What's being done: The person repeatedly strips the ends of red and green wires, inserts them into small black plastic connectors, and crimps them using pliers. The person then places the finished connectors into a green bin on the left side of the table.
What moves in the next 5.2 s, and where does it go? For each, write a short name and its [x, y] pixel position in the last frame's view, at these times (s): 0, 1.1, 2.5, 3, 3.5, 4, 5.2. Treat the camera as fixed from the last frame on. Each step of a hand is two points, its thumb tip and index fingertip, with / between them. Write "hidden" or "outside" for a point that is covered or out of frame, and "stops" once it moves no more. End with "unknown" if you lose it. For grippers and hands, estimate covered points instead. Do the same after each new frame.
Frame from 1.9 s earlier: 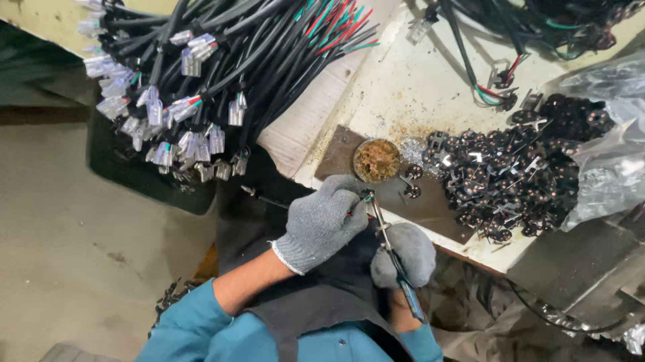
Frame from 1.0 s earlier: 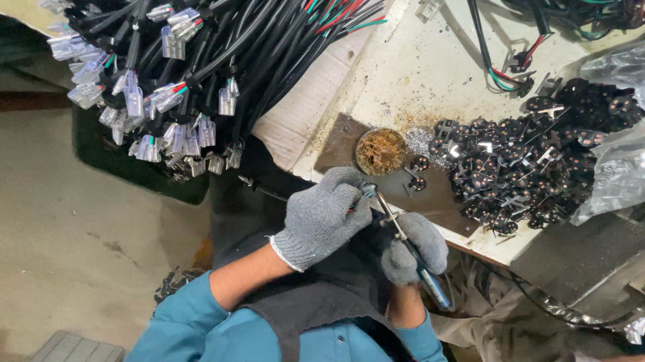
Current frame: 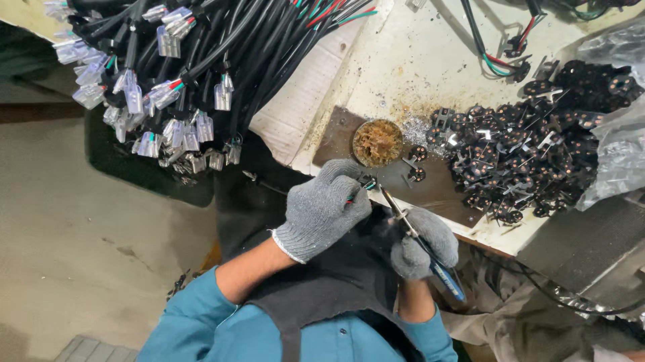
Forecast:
blue-handled soldering iron: [423, 244] [424, 237] [440, 193] [437, 219] [419, 217] [419, 211] [401, 204]
black cable with red and green wires and round connector: [322, 197] [320, 195] [307, 192] [328, 206] [334, 214] [327, 214] [327, 197]
left hand: [366, 196]/[355, 189] [368, 193]/[354, 194] [351, 184]/[339, 183] [363, 222]/[368, 199] [368, 226]/[366, 213] [363, 226]/[358, 218] [352, 193]/[346, 190]
right hand: [408, 232]/[408, 217] [413, 228]/[413, 211] [406, 180]/[430, 174] [418, 213]/[434, 201] [382, 221]/[419, 203] [390, 210]/[416, 208] [353, 200]/[387, 194]

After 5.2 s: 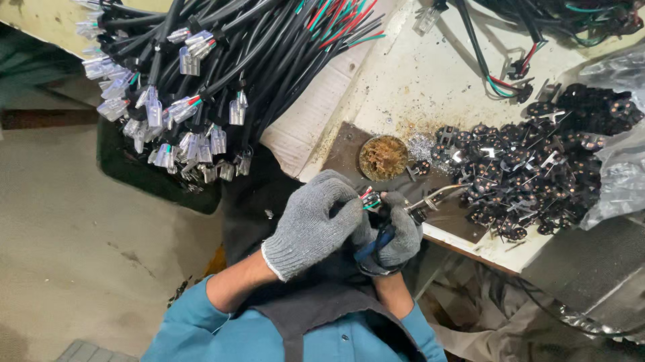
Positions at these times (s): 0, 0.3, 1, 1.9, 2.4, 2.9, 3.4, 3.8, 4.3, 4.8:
blue-handled soldering iron: [405, 218] [406, 221] [402, 222] [416, 253] [420, 250] [431, 247] [410, 253] [411, 249] [419, 245] [419, 247]
left hand: [357, 206]/[352, 204] [365, 192]/[351, 190] [365, 215]/[352, 203] [371, 209]/[358, 200] [374, 207]/[359, 201] [374, 206]/[360, 197] stops
right hand: [358, 213]/[391, 209] [359, 210]/[390, 200] [372, 205]/[382, 203] [404, 251]/[409, 230] [405, 245]/[402, 228] [407, 235]/[407, 226] [399, 245]/[404, 228] [398, 235]/[399, 224] [410, 241]/[408, 222] [405, 237]/[411, 219]

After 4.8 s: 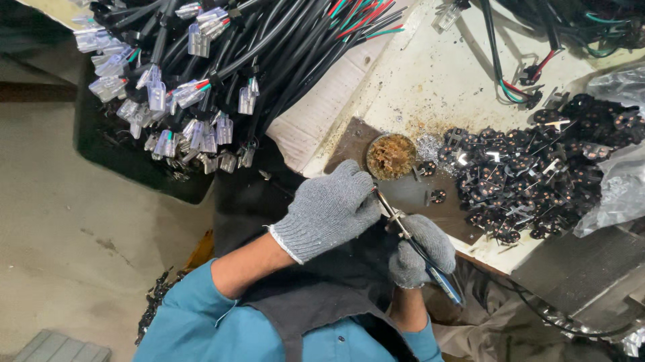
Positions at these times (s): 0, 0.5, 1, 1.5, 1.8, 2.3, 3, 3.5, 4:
blue-handled soldering iron: [417, 246] [419, 246] [420, 243] [418, 246] [469, 269] [456, 252] [499, 181] [446, 244] [455, 238]
black cable with red and green wires and round connector: [328, 198] [327, 197] [327, 197] [328, 197] [327, 196] [327, 194] [317, 190] stops
left hand: [377, 203]/[364, 193] [379, 204]/[363, 195] [378, 203]/[363, 193] [379, 201]/[364, 193] [375, 202]/[363, 193] [376, 204]/[364, 193] [365, 195]/[347, 189] [363, 197]/[346, 191] [359, 203]/[340, 196]
right hand: [404, 236]/[409, 218] [405, 236]/[410, 220] [407, 238]/[409, 221] [405, 235]/[410, 219] [460, 252]/[466, 235] [446, 231]/[477, 234] [475, 157]/[504, 144] [427, 214]/[463, 211] [433, 214]/[458, 212]

